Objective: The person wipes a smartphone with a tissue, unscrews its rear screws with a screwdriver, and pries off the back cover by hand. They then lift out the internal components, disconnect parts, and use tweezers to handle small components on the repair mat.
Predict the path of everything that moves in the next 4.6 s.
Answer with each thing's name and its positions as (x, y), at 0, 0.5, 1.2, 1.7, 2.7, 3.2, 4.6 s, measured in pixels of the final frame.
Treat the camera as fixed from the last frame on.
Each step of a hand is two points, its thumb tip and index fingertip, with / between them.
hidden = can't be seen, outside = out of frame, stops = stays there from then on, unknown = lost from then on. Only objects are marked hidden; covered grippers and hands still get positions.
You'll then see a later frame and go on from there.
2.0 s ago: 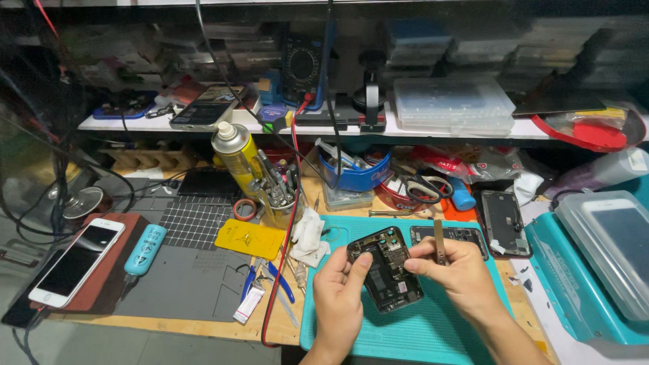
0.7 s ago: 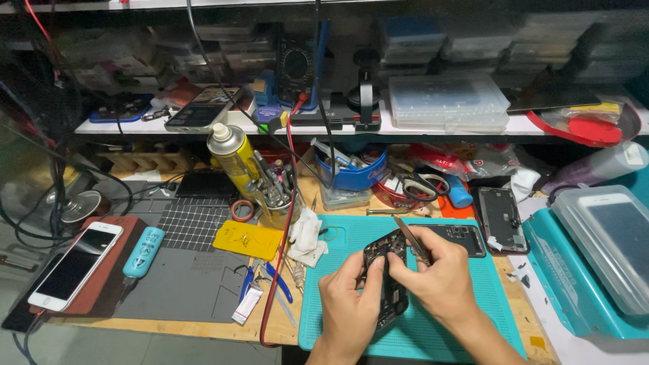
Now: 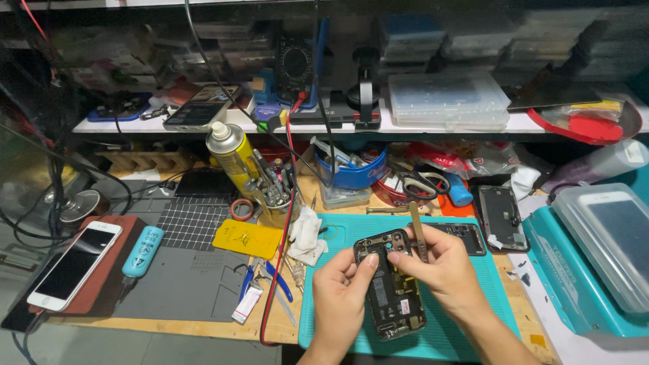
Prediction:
opened smartphone with exposed battery and board: (389, 285) (390, 287) (381, 275) (364, 270) (368, 266) stops
metal tweezers: (419, 233) (412, 230) (434, 242) (449, 251) (430, 266) (425, 271) (426, 273)
left hand: (373, 260)/(380, 254) (373, 260)/(382, 253) (375, 260)/(374, 255) (371, 244)/(368, 239) (373, 267)/(377, 242) (379, 264)/(373, 249) (377, 269)/(376, 249)
right hand: (394, 257)/(394, 243) (391, 257)/(388, 247) (386, 255)/(393, 240) (438, 234)/(409, 231) (402, 269)/(403, 263) (400, 271)/(400, 267) (401, 272)/(400, 268)

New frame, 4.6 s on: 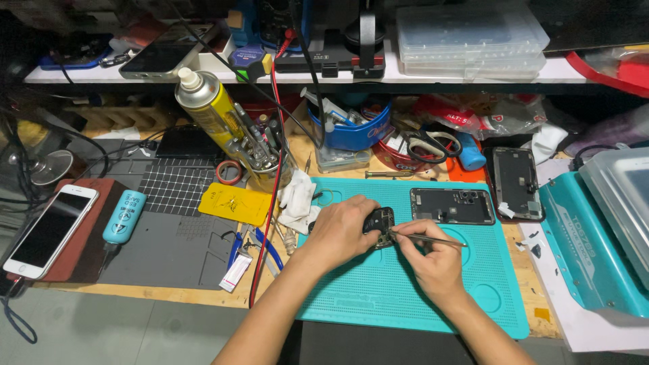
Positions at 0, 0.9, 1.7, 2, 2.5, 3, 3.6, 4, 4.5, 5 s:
opened smartphone with exposed battery and board: (369, 229) (371, 228) (363, 233) (363, 234) (362, 234) (362, 233) (362, 233) (363, 233) (362, 233) (356, 232)
metal tweezers: (428, 238) (433, 235) (430, 233) (432, 235) (430, 232) (430, 232) (429, 232) (432, 232) (439, 230) (457, 220)
right hand: (400, 237)/(400, 233) (405, 234)/(406, 229) (403, 234)/(403, 229) (404, 233)/(405, 227) (403, 232)/(403, 226) (402, 232)/(402, 226) (402, 231)/(402, 226) (405, 229)/(405, 223) (409, 227)/(409, 220) (452, 208)/(425, 211)

